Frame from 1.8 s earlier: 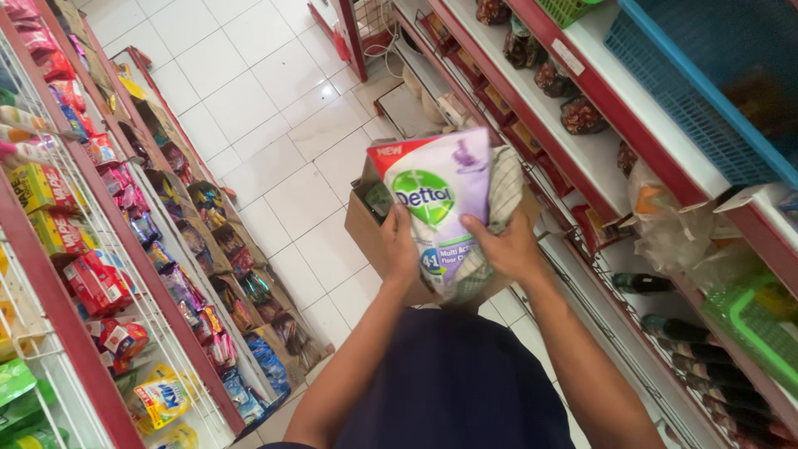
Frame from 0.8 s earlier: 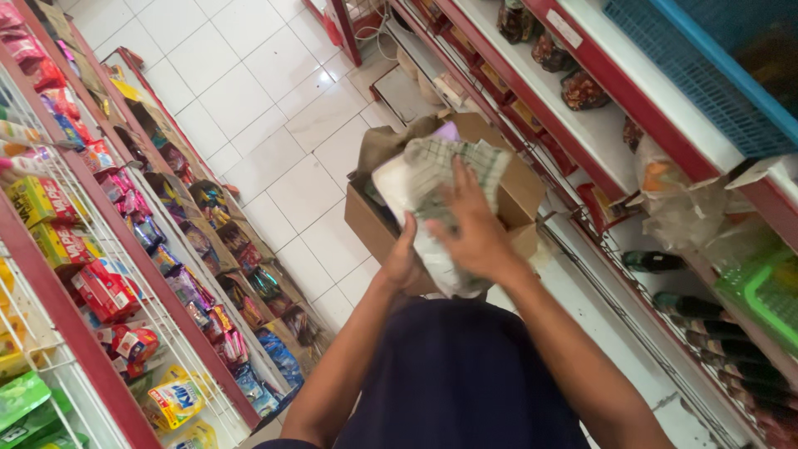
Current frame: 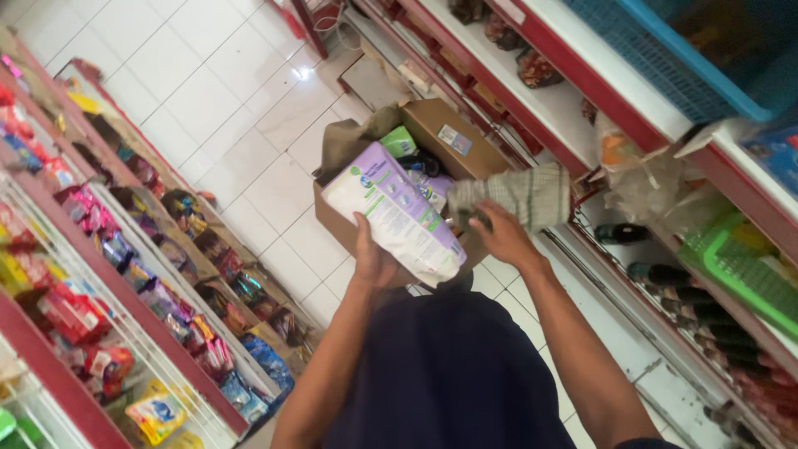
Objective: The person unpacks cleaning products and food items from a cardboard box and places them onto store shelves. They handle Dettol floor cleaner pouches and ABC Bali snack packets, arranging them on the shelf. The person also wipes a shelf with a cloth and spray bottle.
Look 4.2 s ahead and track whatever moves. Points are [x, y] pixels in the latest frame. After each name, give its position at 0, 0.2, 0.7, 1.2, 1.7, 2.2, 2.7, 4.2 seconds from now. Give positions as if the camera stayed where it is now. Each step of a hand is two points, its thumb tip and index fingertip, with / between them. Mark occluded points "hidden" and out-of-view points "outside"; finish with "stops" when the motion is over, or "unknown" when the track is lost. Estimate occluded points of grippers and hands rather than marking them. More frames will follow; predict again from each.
purple Dettol floor cleaner pouch: [397, 215] [395, 216] [403, 216] [357, 231] [253, 313] outside outside outside
checkered wiping cloth: [517, 200] [488, 225] stops
left hand: [358, 212]/[399, 197] [359, 215]/[402, 203] [389, 241]/[362, 209] [329, 240]/[326, 223] [228, 341]/[227, 330] outside outside outside
right hand: [475, 216]/[477, 201] [457, 225]/[456, 211] [421, 261]/[418, 222] [393, 255]/[388, 244] [295, 277]/[288, 268] [186, 434]/[125, 394] outside outside

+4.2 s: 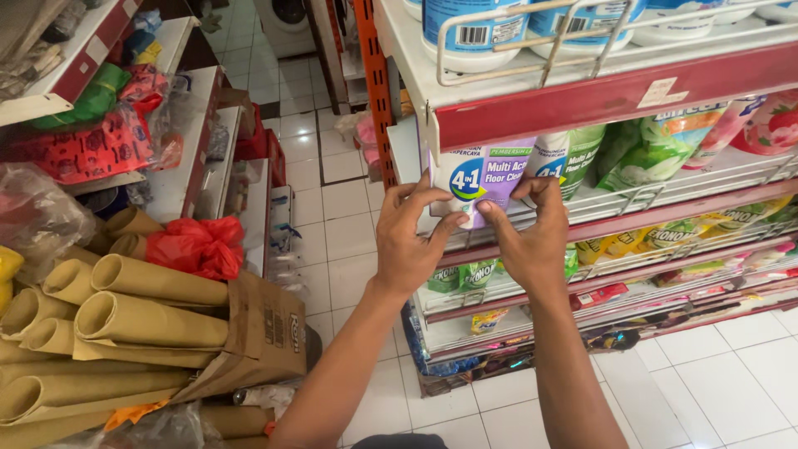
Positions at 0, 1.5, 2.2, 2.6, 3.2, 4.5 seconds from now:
purple Dettol floor cleaner pouch: [480, 172] [474, 160] [460, 182] [513, 211] hidden hidden
left hand: [467, 218]/[448, 196] [462, 217]/[446, 200] [448, 245]/[437, 217] [539, 335]/[539, 326] outside outside
right hand: [482, 202]/[517, 194] [489, 202]/[503, 184] [461, 217]/[474, 207] [585, 313]/[580, 301] outside outside

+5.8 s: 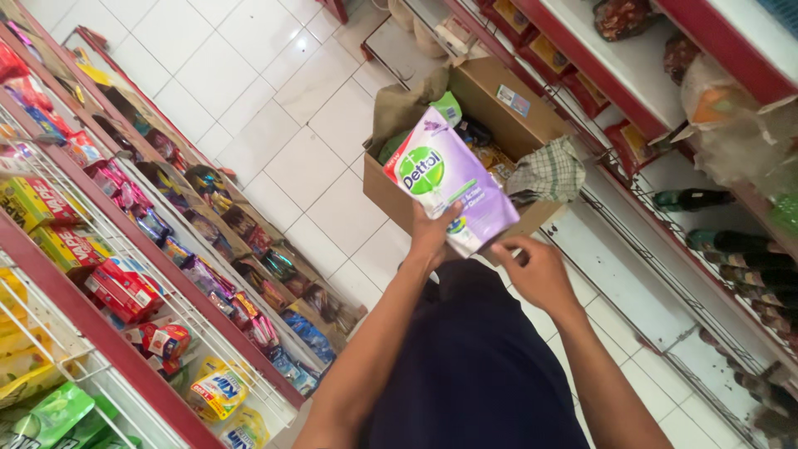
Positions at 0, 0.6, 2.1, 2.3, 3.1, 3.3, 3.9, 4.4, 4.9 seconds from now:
purple Dettol floor cleaner pouch: [449, 185] [456, 222] [515, 263] [464, 233] [449, 245] [467, 256] [475, 235] [464, 248] [472, 242]
checkered wiping cloth: [546, 172] [546, 172] [507, 200] [523, 247] [501, 255] [523, 265] [524, 268] [498, 267] [474, 246]
left hand: [461, 205]/[436, 183] [459, 239]/[457, 221] [498, 268]/[514, 250] [456, 270]/[472, 244] [426, 283]/[447, 242] [437, 285]/[462, 246] [487, 259]/[445, 253] [449, 275]/[465, 237] [463, 279]/[480, 245]
right hand: [497, 250]/[497, 245] [483, 259]/[490, 224] [512, 250]/[496, 213] [512, 310]/[487, 281] [505, 311]/[487, 274] [526, 259]/[514, 215] [528, 255]/[522, 237] [538, 289]/[519, 268] [498, 310]/[470, 275]

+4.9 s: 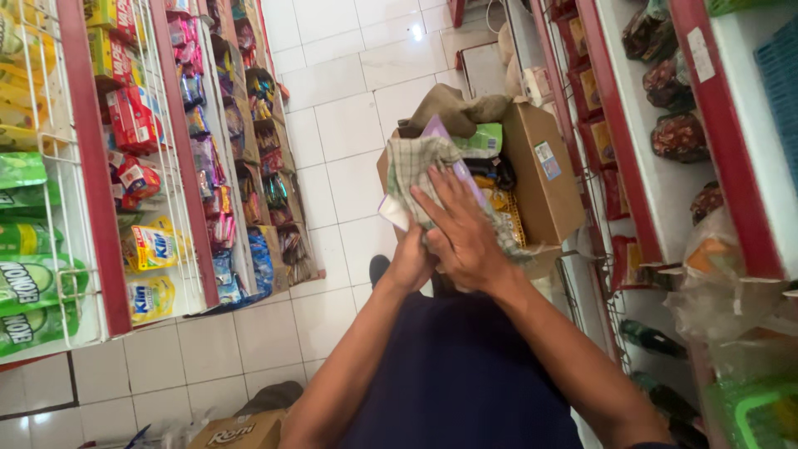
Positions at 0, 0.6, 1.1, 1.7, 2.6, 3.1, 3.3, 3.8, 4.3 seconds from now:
purple Dettol floor cleaner pouch: [436, 187] [404, 177] [436, 197] [444, 205] [443, 204] [431, 198] [427, 198] [435, 196] [401, 196]
checkered wiping cloth: [436, 185] [475, 201] [529, 171] [555, 210] stops
black barcode scanner: [490, 170] [490, 170] [490, 170] [490, 170] [490, 170] [490, 170] [490, 170] [462, 159] [490, 197]
left hand: [411, 212]/[443, 200] [343, 183]/[379, 156] [397, 198]/[418, 182] [407, 196]/[442, 193] [442, 210]/[438, 209] [426, 204]/[411, 195] [424, 202]/[419, 200] [429, 202]/[426, 200] [383, 200]/[397, 193]
right hand: [426, 229]/[418, 185] [484, 198]/[485, 178] [539, 187]/[556, 164] [481, 215]/[475, 203] [480, 188]/[509, 170] [493, 184]/[501, 180] [484, 189]/[501, 171] [463, 191]/[478, 192] [481, 205]/[481, 182]

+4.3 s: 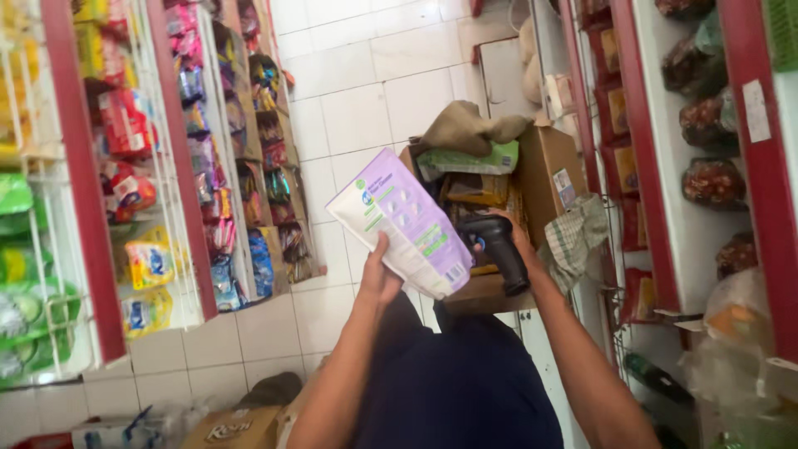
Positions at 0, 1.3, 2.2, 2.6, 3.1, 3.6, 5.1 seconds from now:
purple Dettol floor cleaner pouch: [401, 224] [406, 220] [366, 193] [377, 219] [385, 239] [344, 269] outside
black barcode scanner: [495, 246] [484, 259] [472, 281] [484, 242] [452, 227] stops
left hand: [381, 232]/[397, 219] [418, 272]/[398, 217] [406, 254]/[379, 209] [408, 264]/[379, 224] [412, 276]/[389, 242] [393, 341]/[345, 288] outside
right hand: [487, 235]/[489, 210] [467, 259]/[507, 210] [462, 295]/[469, 292] [473, 241]/[480, 250] [450, 231]/[458, 213] [374, 283]/[368, 257] outside

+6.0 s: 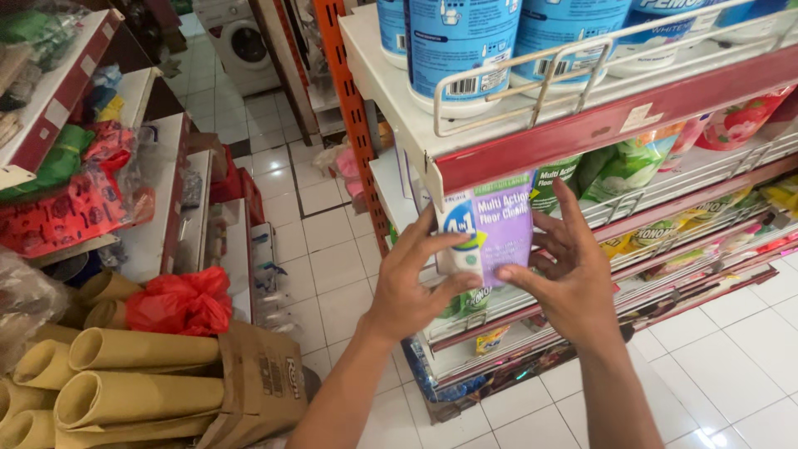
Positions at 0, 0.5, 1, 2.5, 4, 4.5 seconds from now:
purple Dettol floor cleaner pouch: [486, 231] [476, 208] [453, 192] hidden hidden hidden
left hand: [479, 285]/[460, 238] [463, 246]/[449, 208] [439, 224]/[423, 189] outside outside outside
right hand: [499, 273]/[554, 185] [477, 237]/[509, 222] [449, 220]/[483, 197] outside outside outside

